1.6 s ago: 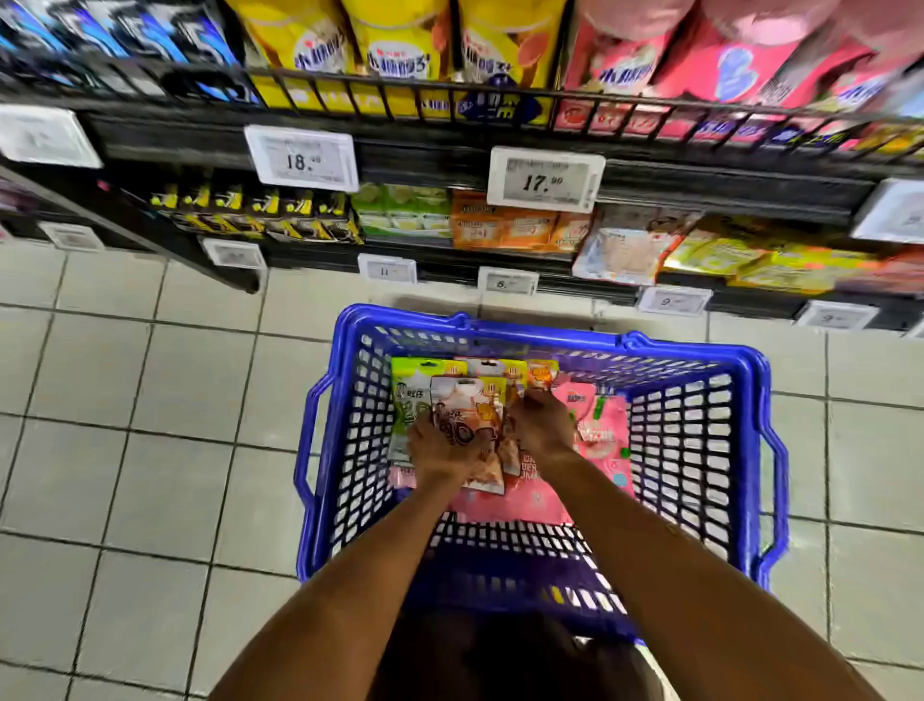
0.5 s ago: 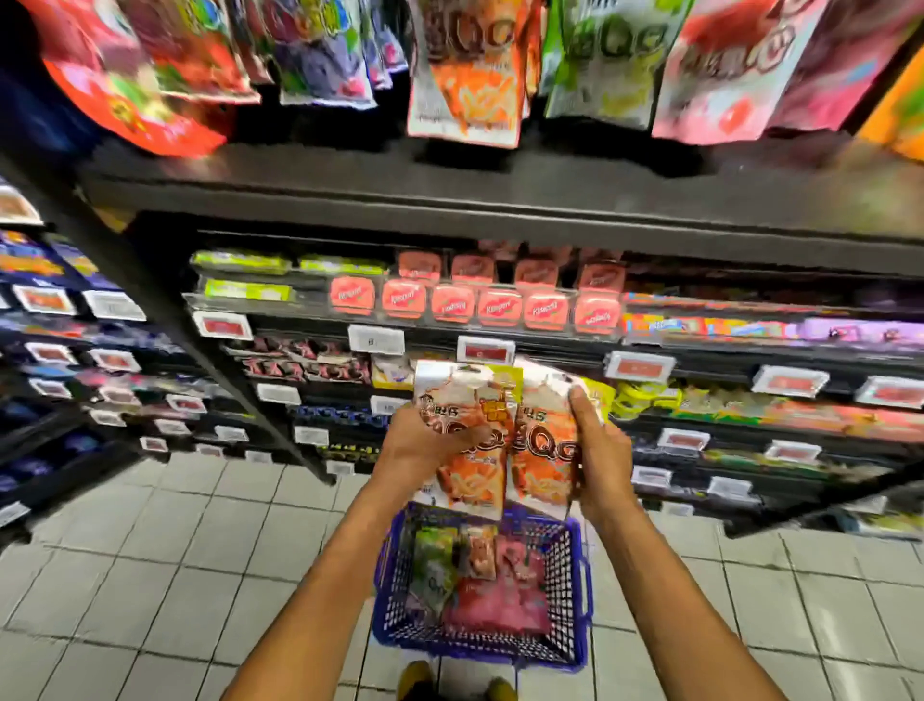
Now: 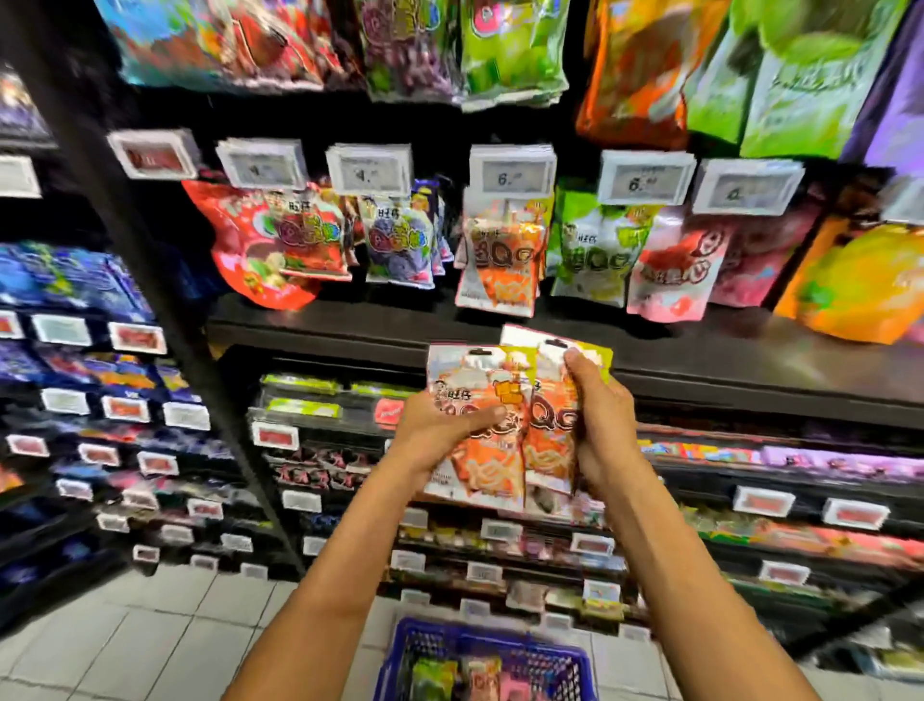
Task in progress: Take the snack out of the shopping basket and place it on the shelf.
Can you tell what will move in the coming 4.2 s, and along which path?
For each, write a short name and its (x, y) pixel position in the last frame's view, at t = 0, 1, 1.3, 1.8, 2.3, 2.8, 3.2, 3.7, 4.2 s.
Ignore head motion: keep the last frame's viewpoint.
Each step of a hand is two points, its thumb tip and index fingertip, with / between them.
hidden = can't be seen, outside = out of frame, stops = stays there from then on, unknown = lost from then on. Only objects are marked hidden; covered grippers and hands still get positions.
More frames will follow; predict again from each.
orange QQ candy bag: (554, 412) (520, 275) (517, 266) (518, 263) (521, 266) (519, 267) (520, 260) (523, 250) hidden
orange QQ candy bag: (478, 426) (452, 287) (450, 280) (452, 275) (457, 281) (454, 283) (458, 282) (466, 293) (500, 271)
left hand: (505, 420)/(488, 402) (478, 279)/(459, 267) (474, 274)/(454, 263) (476, 269)/(459, 258) (477, 276)/(462, 267) (477, 278)/(460, 269) (483, 279)/(465, 266) (491, 293)/(471, 277) (529, 262)/(507, 248)
right hand: (559, 358)/(551, 369) (518, 222)/(526, 222) (514, 227)/(522, 215) (527, 230)/(527, 207) (526, 234)/(525, 217) (512, 219)/(521, 211) (514, 214)/(521, 221) (545, 247)/(547, 249) (518, 218)/(521, 215)

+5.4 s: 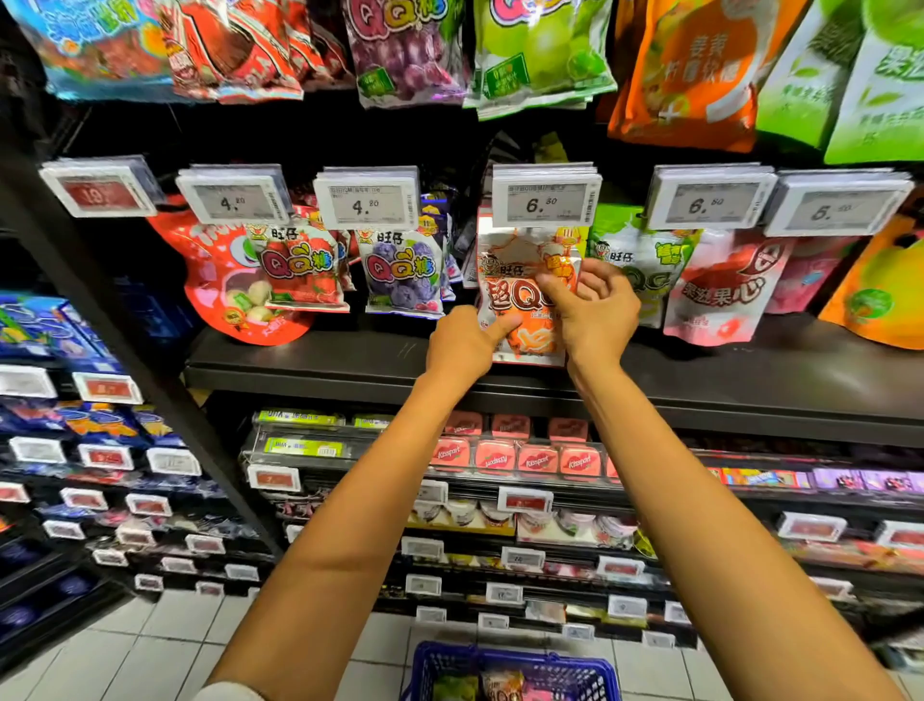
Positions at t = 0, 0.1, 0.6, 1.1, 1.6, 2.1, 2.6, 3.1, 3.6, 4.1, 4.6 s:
orange QQ candy bag: (504, 688) (504, 688) (504, 688) (504, 688) (504, 688) (504, 688) outside (593, 642) (672, 513) (580, 412) (534, 333)
green QQ candy bag: hidden outside outside outside outside outside outside (529, 642) (540, 499) (477, 423) (454, 369)
left hand: (520, 310)/(486, 336) (517, 324)/(481, 342) (490, 387)/(469, 392) (508, 636)/(501, 642) outside outside outside (532, 657)/(531, 639) (571, 505)/(542, 482) (528, 453)/(497, 422) (504, 382)/(473, 355)
right hand: (540, 279)/(572, 272) (548, 292)/(576, 288) (580, 416)/(587, 414) (610, 675)/(606, 662) outside outside outside (596, 621)/(582, 619) (663, 481)/(646, 478) (597, 365)/(587, 356) (538, 271)/(551, 275)

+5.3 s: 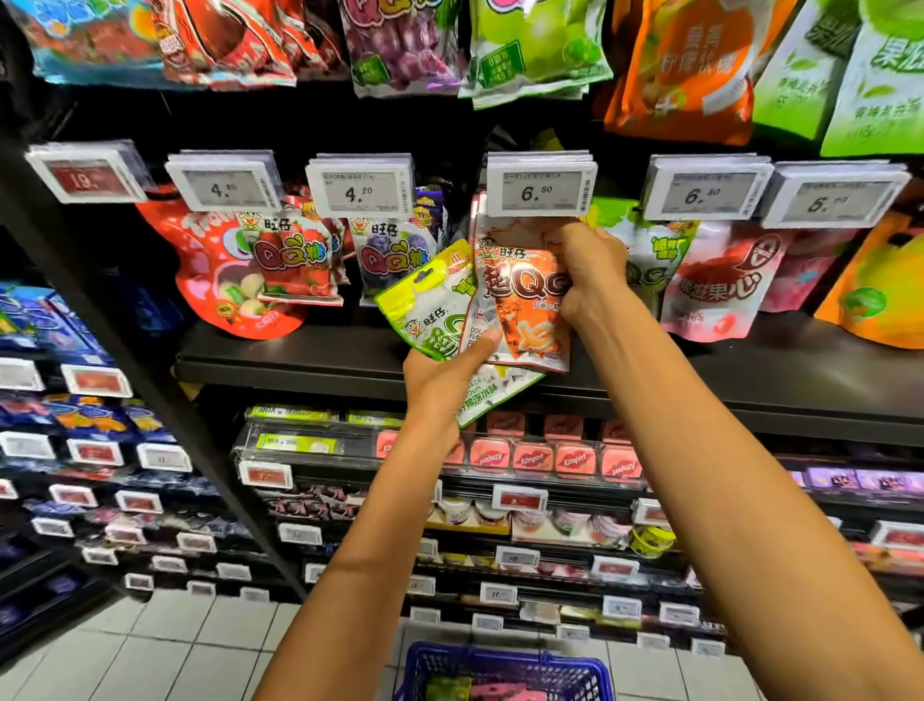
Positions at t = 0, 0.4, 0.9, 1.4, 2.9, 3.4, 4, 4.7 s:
green QQ candy bag: (452, 330) (452, 326) (448, 323) (454, 321) (667, 302) (656, 296) (652, 293) (643, 289)
left hand: (498, 338)/(470, 322) (495, 338)/(468, 322) (490, 335)/(467, 320) (501, 331)/(476, 318) (681, 317)/(663, 293) (669, 308)/(654, 288) (669, 300)/(642, 309) (645, 317)/(617, 326)
right hand: (540, 242)/(553, 226) (544, 245)/(548, 224) (536, 250)/(560, 232) (503, 295)/(525, 276) (674, 254)/(681, 261) (668, 251)/(674, 256) (653, 223)/(668, 245) (652, 269)/(656, 281)

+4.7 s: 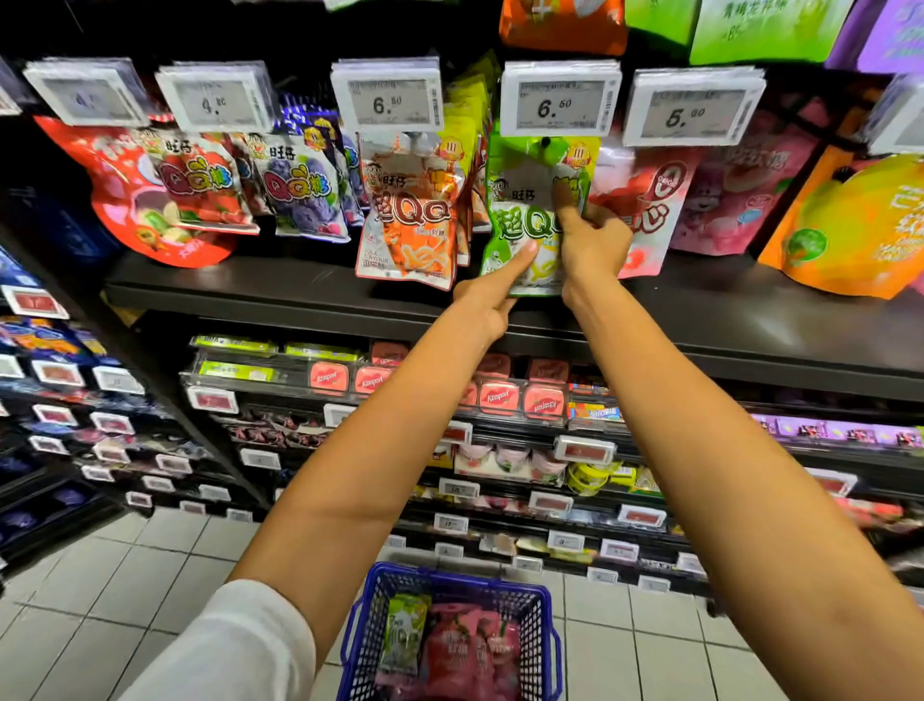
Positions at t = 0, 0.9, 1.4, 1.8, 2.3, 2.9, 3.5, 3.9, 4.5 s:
green QQ candy bag: (536, 217) hidden hidden hidden hidden hidden (515, 191) stops
green QQ candy bag: (404, 636) (404, 636) (404, 636) (404, 636) (409, 625) (432, 601) (427, 464) (491, 370) (563, 266)
green QQ candy bag: hidden hidden hidden hidden (408, 596) (419, 587) (389, 432) (408, 357) (414, 317)
left hand: (541, 248)/(525, 260) (420, 509)/(426, 505) (373, 651)/(377, 654) unknown
right hand: (552, 197)/(561, 212) (493, 508)/(484, 520) (440, 639)/(434, 641) (428, 632)/(429, 638) (421, 621)/(429, 625) (460, 604)/(458, 597) (462, 423)/(469, 421) (522, 326)/(521, 321) (582, 208)/(579, 214)

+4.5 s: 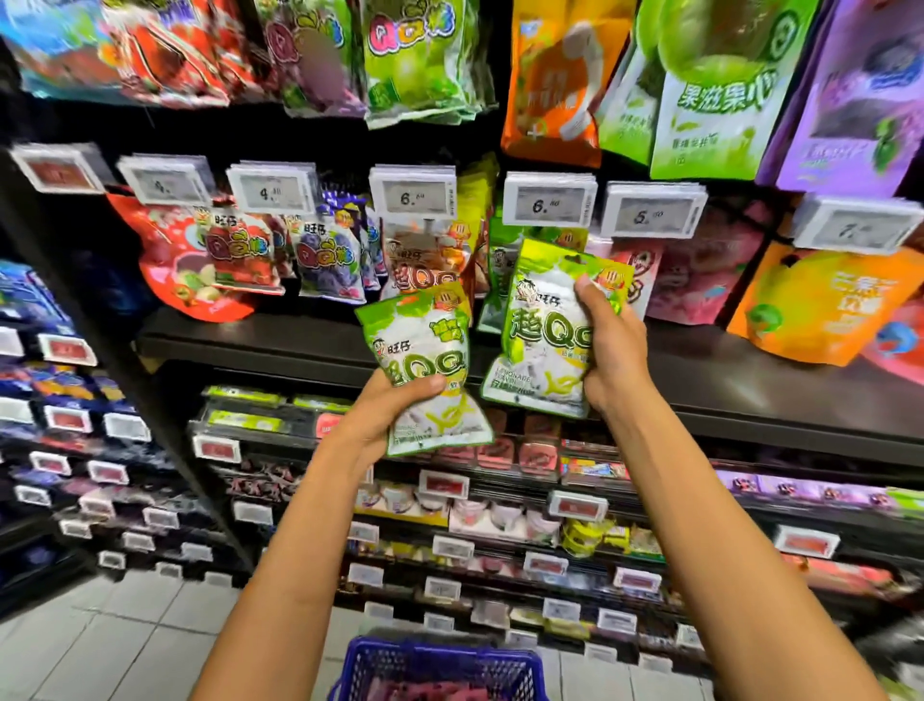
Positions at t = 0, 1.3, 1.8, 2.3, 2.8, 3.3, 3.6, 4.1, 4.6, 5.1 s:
green QQ candy bag: (554, 330) (537, 297) (534, 290) (534, 283) (533, 242) hidden hidden hidden hidden hidden
green QQ candy bag: (424, 370) (453, 369) (454, 357) (462, 353) (520, 325) (531, 291) stops
left hand: (455, 390)/(443, 355) (470, 390)/(472, 360) (477, 375)/(475, 354) (486, 371)/(479, 351) (544, 342)/(531, 327) (548, 294)/(538, 290) (544, 294)/(534, 290) (540, 297)/(527, 299) (522, 309)/(486, 261) (502, 331)/(491, 278)
right hand: (570, 283)/(567, 288) (547, 259)/(555, 267) (541, 234)/(563, 269) (548, 266)/(568, 282) (540, 264)/(535, 270) (557, 251)/(575, 248) (554, 256)/(564, 255) (552, 256)/(565, 255) (540, 239)/(557, 247) (545, 276)/(565, 290)

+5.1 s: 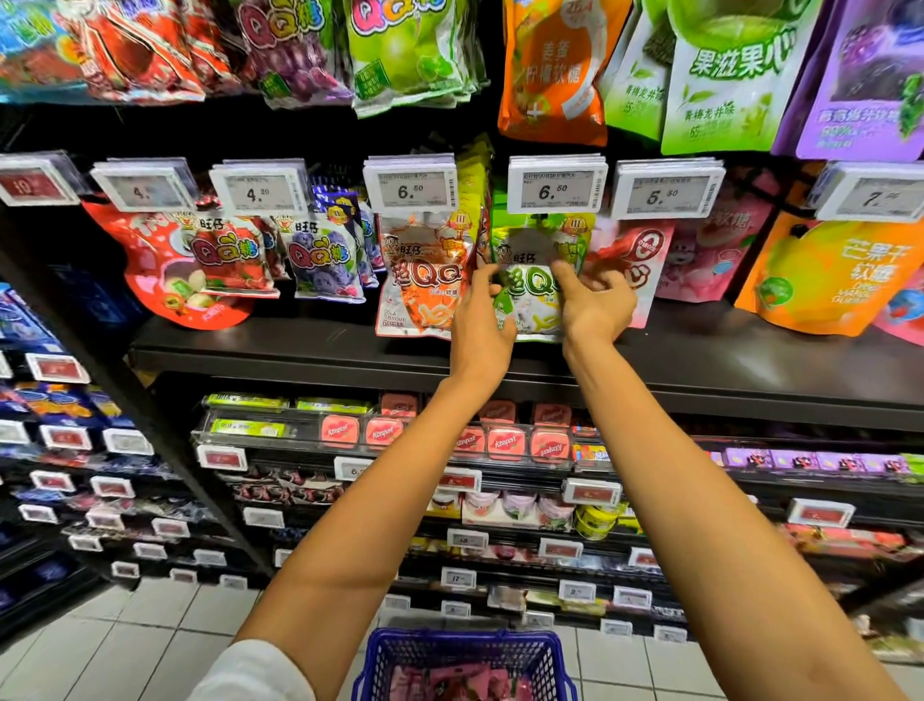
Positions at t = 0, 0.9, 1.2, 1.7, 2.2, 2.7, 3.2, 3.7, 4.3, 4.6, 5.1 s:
pink strawberry gummy bag: (459, 685) (459, 685) (459, 685) (459, 685) (458, 649) (483, 608) (612, 600) (787, 558) outside outside outside
left hand: (510, 323)/(495, 269) (466, 583)/(480, 582) outside outside outside outside/(474, 697) (574, 593)/(543, 562) (744, 562)/(688, 495) outside outside outside
right hand: (551, 263)/(573, 276) (543, 558)/(539, 554) (530, 682)/(526, 678) outside outside outside/(518, 695) (617, 583)/(620, 556) (806, 556)/(817, 510) outside outside outside

